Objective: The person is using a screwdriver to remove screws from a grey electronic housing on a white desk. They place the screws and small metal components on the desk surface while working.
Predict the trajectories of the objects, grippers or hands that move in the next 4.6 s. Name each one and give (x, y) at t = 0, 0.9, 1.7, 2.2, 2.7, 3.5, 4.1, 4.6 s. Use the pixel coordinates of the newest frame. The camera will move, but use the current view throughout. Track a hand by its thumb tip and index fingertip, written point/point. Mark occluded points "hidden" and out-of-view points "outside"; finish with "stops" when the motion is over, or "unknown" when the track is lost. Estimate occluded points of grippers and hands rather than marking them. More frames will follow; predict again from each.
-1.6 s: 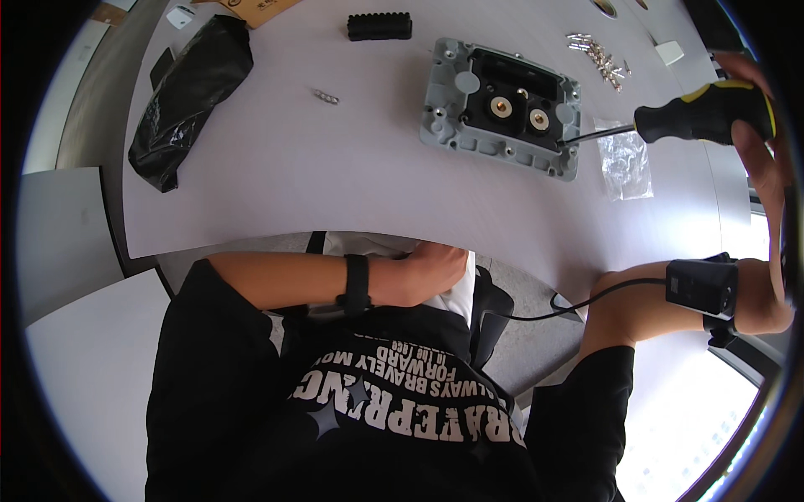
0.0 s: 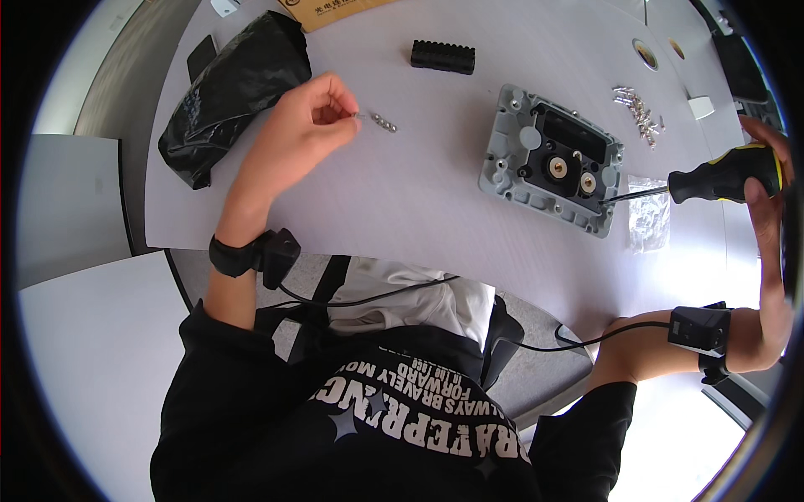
black and yellow screwdriver: (706, 181) (705, 184) (702, 170) (702, 172) (703, 173) (702, 127) (686, 124) (680, 126)
right hand: (744, 187)/(745, 131) (747, 182)/(743, 131) (742, 165)/(737, 119) unknown

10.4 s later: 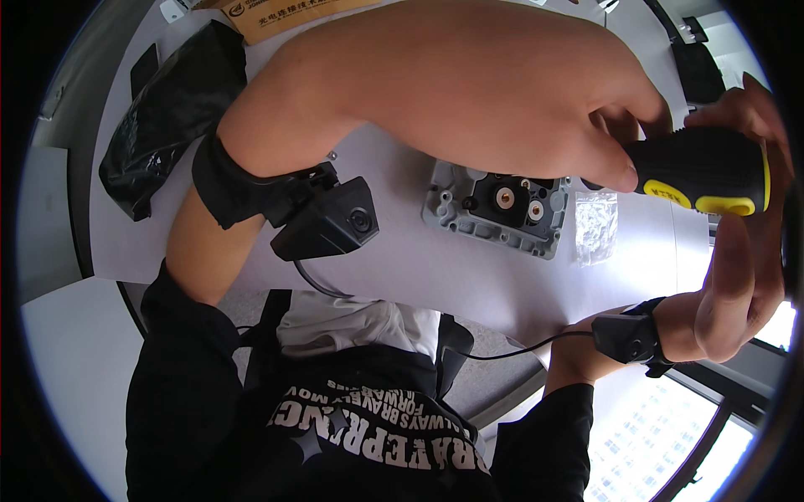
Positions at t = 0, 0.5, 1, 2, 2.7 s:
left hand: (667, 198)/(630, 171) (663, 214)/(616, 172) (666, 209)/(643, 151) (650, 220)/(625, 163) (621, 194)/(616, 140)

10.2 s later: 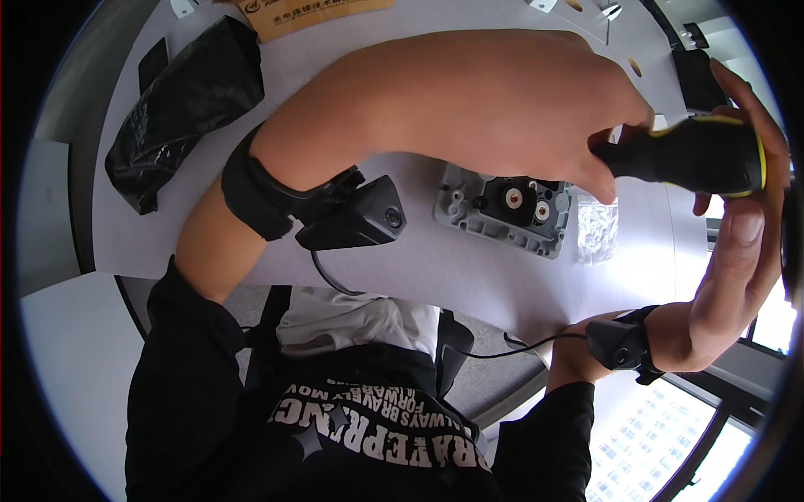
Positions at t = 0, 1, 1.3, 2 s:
black and yellow screwdriver: (653, 156) (655, 172) (652, 171) (652, 161)
left hand: (594, 203)/(580, 139) (640, 216)/(601, 139) (619, 226)/(573, 148) (601, 196)/(588, 141)

